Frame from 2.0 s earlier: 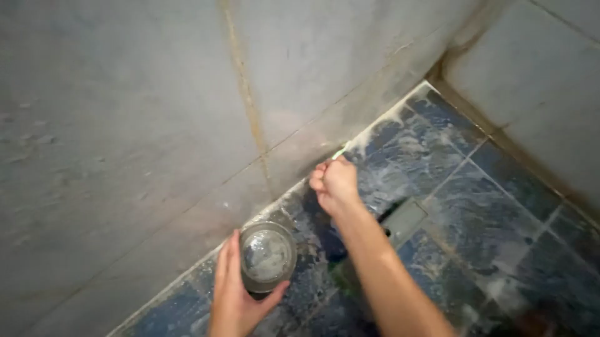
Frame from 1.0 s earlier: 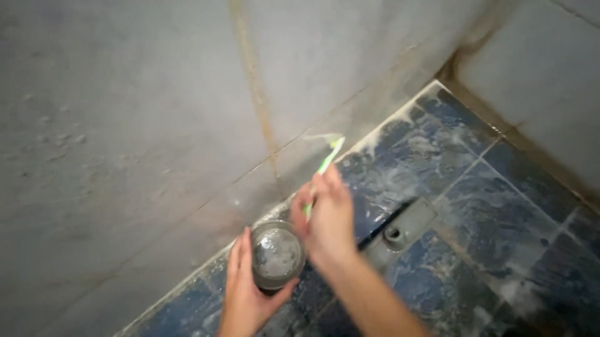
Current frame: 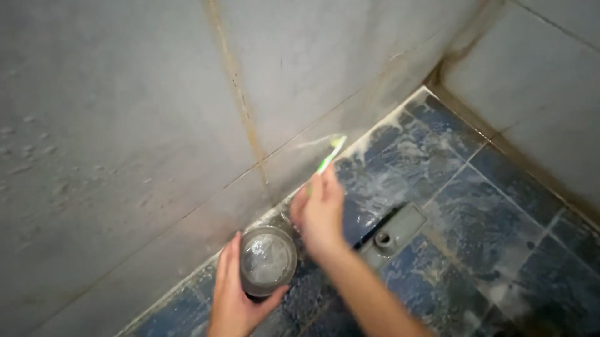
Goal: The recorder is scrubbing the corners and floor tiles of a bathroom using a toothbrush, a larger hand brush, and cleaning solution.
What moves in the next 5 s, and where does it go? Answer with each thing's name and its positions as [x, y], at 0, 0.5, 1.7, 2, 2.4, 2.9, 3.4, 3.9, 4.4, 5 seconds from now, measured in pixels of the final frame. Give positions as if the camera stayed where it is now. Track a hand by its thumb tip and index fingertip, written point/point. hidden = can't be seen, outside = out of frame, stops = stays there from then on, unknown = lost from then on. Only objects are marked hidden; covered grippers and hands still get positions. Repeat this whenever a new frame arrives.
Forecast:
green and white toothbrush: [324, 165] [320, 164] [352, 204] [334, 213] [314, 242] [305, 251] [339, 149] [341, 134] [319, 175] [329, 149]
small round clear plastic cup: [267, 261] [274, 256] [275, 255] [280, 252] [280, 253] [288, 244] [277, 254] stops
left hand: [285, 287]/[236, 233] [293, 284]/[242, 230] [293, 283]/[246, 225] [296, 283]/[248, 222] [293, 281]/[260, 223] [295, 270]/[275, 213] [297, 278]/[243, 230] stops
right hand: [315, 174]/[310, 164] [309, 178]/[307, 160] [367, 228]/[354, 228] [349, 218]/[331, 220] [330, 253]/[325, 241] [323, 251]/[322, 248] [334, 167]/[338, 159] [336, 151]/[345, 149] [308, 182]/[317, 176] [322, 155]/[336, 149]

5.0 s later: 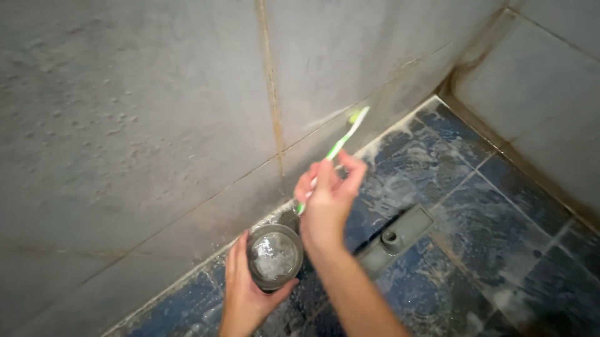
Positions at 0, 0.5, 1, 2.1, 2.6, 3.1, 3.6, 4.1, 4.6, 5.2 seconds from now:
green and white toothbrush: [331, 155] [330, 165] [341, 171] [339, 146] [309, 247] [295, 287] [330, 229] [355, 209] [380, 163] [365, 155]
small round clear plastic cup: [275, 257] [272, 257] [275, 258] [272, 255] [267, 269] [273, 280] [276, 276] [275, 268] [279, 269] [290, 260]
left hand: [294, 281]/[243, 231] [292, 282]/[240, 232] [296, 281]/[243, 233] [290, 278]/[244, 232] [280, 298]/[247, 239] [281, 315]/[263, 246] [292, 305]/[248, 247] [291, 294]/[246, 241] [295, 293]/[252, 236] [303, 285]/[264, 222]
right hand: [324, 161]/[337, 157] [321, 177]/[331, 171] [337, 174]/[345, 169] [326, 166]/[335, 160] [330, 255]/[323, 248] [308, 283]/[306, 283] [341, 242]/[341, 238] [360, 221]/[362, 224] [382, 176]/[382, 170] [364, 161]/[365, 158]

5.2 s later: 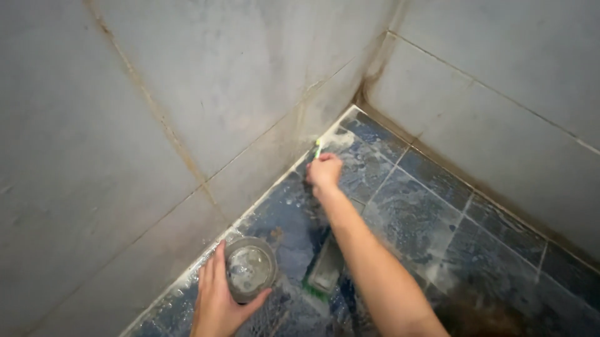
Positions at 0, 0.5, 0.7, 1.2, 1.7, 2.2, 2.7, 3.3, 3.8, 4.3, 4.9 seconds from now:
green and white toothbrush: [318, 154] [315, 148] [307, 146] [318, 175] [295, 239] [317, 148] [319, 144] [323, 148] [327, 151] stops
small round clear plastic cup: [250, 269] [261, 249] [266, 240] [274, 233] [288, 219] [286, 213] [287, 218] [296, 214] [304, 210] hidden hidden
left hand: [267, 291]/[220, 235] [279, 272]/[234, 217] [283, 267]/[239, 207] [279, 266]/[259, 201] [281, 249]/[285, 193] [299, 234]/[264, 188] [293, 248]/[268, 186] [305, 244]/[292, 188] [309, 239]/[299, 179] [310, 238]/[304, 182] [314, 232]/[311, 179]
right hand: [317, 159]/[318, 157] [309, 151]/[311, 151] [306, 153]/[307, 150] [333, 186]/[332, 185] [309, 244]/[306, 238] [315, 159]/[319, 156] [320, 147]/[315, 151] [300, 149]/[300, 149] [328, 158]/[326, 155] [324, 160]/[324, 156] [323, 165]/[321, 159]

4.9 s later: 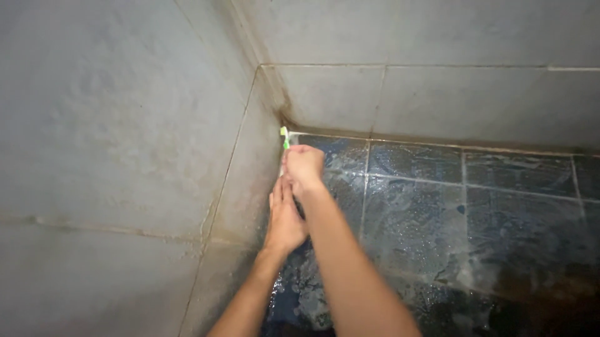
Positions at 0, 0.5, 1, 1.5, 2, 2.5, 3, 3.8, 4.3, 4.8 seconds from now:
green and white toothbrush: [286, 142] [286, 140] [284, 141] [277, 133] [285, 134] [293, 119] [299, 128] [317, 164] [308, 188] [303, 137]
left hand: [319, 214]/[284, 173] [317, 213]/[280, 170] [313, 206]/[280, 170] [313, 210]/[279, 174] [319, 219]/[276, 175] [312, 216]/[270, 176] [318, 215]/[272, 178] [313, 220]/[276, 176] [298, 223]/[285, 176] [319, 203]/[268, 181]
right hand: [291, 154]/[286, 150] [285, 149]/[283, 150] [284, 147]/[283, 145] [277, 142]/[274, 140] [289, 137]/[287, 138] [312, 121]/[313, 117] [321, 135]/[320, 133] [324, 150]/[341, 153] [318, 185]/[321, 180] [314, 139]/[321, 134]

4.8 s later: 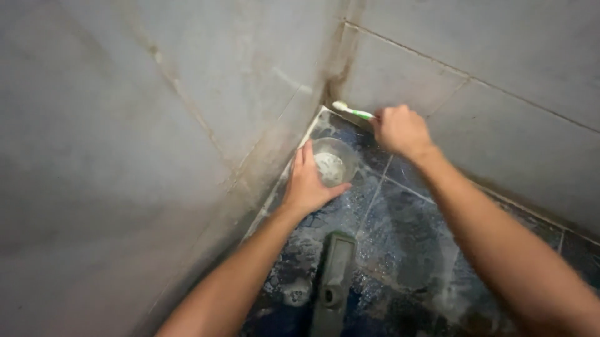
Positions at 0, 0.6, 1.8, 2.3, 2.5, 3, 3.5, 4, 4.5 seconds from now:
green and white toothbrush: [360, 113] [359, 92] [358, 94] [369, 65] [356, 103] [350, 99] [349, 86] [348, 94] [354, 91]
small round clear plastic cup: [333, 163] [336, 158] [332, 152] [328, 150] [328, 147] [330, 146] [330, 149] stops
left hand: [348, 186]/[306, 137] [350, 185]/[308, 132] [345, 177]/[301, 126] [343, 177]/[300, 126] [341, 175]/[297, 123] [342, 173]/[299, 120] [345, 174]/[300, 123] [338, 176]/[294, 126] [340, 181]/[295, 129]
right hand: [372, 121]/[378, 120] [373, 107]/[376, 110] [372, 109]/[373, 109] [382, 79]/[387, 86] [370, 114]/[374, 118] [361, 110]/[366, 114] [366, 85]/[369, 91] [364, 104]/[372, 111] [367, 99]/[373, 104]

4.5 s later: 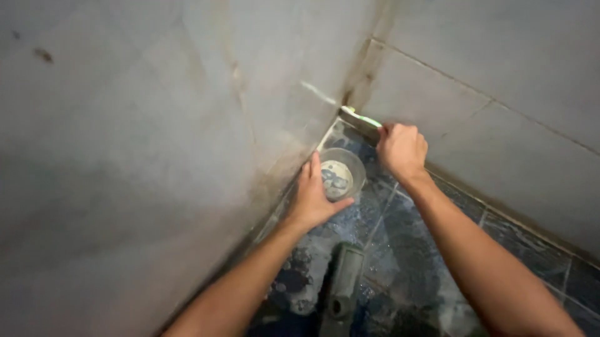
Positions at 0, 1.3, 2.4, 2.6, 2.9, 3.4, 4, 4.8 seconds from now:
green and white toothbrush: [367, 120] [353, 115] [358, 127] [358, 126] [361, 125] [376, 110] [384, 112] [381, 185]
small round clear plastic cup: [340, 175] [339, 182] [336, 171] [336, 171] [353, 179] [353, 185] [358, 181] [351, 185]
left hand: [351, 203]/[311, 151] [330, 192]/[339, 180] [368, 162]/[365, 159] [371, 161]/[367, 155] [347, 172]/[342, 159] [350, 195]/[344, 163] [364, 212]/[340, 154] [348, 210]/[348, 153]
right hand: [380, 128]/[385, 133] [375, 117]/[377, 122] [372, 129]/[375, 133] [374, 123]/[370, 127] [382, 130]/[377, 126] [395, 122]/[391, 116] [399, 136]/[395, 124] [408, 186]/[403, 187]

